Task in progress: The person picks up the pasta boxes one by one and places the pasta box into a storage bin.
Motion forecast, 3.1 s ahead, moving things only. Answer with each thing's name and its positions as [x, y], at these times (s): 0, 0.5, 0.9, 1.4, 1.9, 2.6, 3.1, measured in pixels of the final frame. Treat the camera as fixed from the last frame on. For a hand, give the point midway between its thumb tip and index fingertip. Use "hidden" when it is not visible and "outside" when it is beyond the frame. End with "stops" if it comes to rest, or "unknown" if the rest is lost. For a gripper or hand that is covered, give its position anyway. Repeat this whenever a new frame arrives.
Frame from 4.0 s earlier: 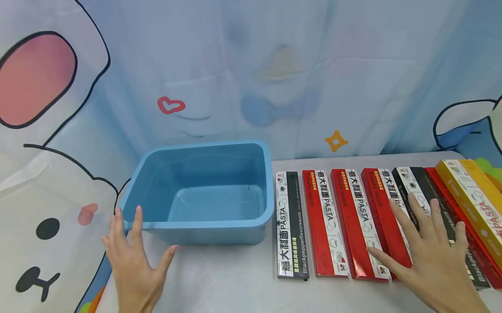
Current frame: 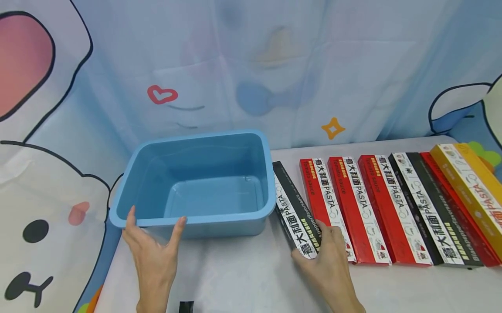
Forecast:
black and white pasta box: [296, 211] [316, 204] [336, 182] [290, 151] [211, 146] [192, 169] [191, 183]
right hand: [319, 232] [347, 223] [370, 207] [334, 178] [265, 149] [223, 158] [216, 168]

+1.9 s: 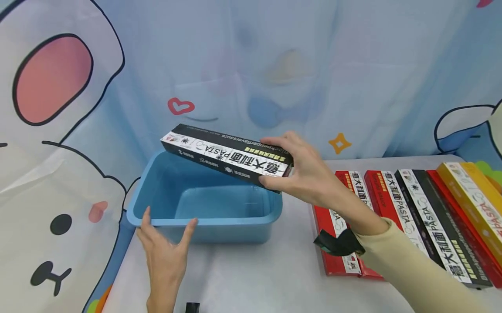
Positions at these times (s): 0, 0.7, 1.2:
black and white pasta box: [226, 155] [206, 176] [204, 189]
right hand: [275, 159] [235, 167] [228, 176]

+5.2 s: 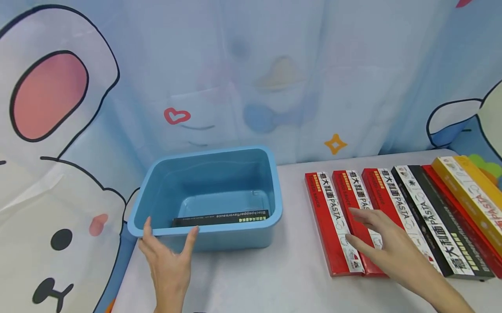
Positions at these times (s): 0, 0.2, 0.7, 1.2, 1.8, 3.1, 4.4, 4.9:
red and white pasta box: [333, 223] [333, 223] [333, 223] [330, 223] [324, 221] [317, 218] [331, 208] [337, 176]
right hand: [357, 222] [360, 237] [357, 248] [355, 250] [341, 253] [342, 250] [364, 226] [384, 198]

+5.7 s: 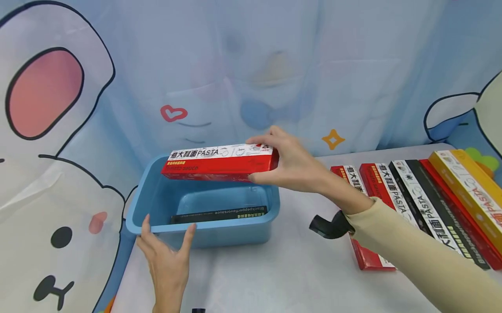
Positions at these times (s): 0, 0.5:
red and white pasta box: [220, 163] [198, 171]
right hand: [262, 160] [230, 160]

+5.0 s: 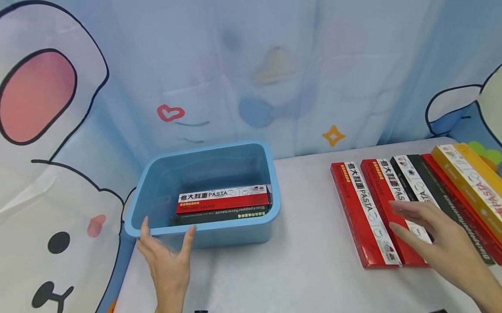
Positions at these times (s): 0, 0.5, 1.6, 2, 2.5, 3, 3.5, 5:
red and white pasta box: [365, 214] [365, 214] [362, 214] [361, 213] [360, 212] [359, 213] [356, 212] [274, 134]
right hand: [398, 214] [394, 238] [384, 241] [380, 243] [378, 243] [379, 245] [379, 242] [326, 148]

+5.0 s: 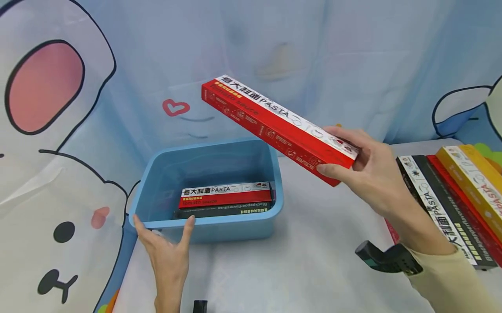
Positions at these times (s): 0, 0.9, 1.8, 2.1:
red and white pasta box: [280, 130] [222, 155] [206, 169] [208, 172]
right hand: [333, 146] [265, 150] [236, 157] [237, 158]

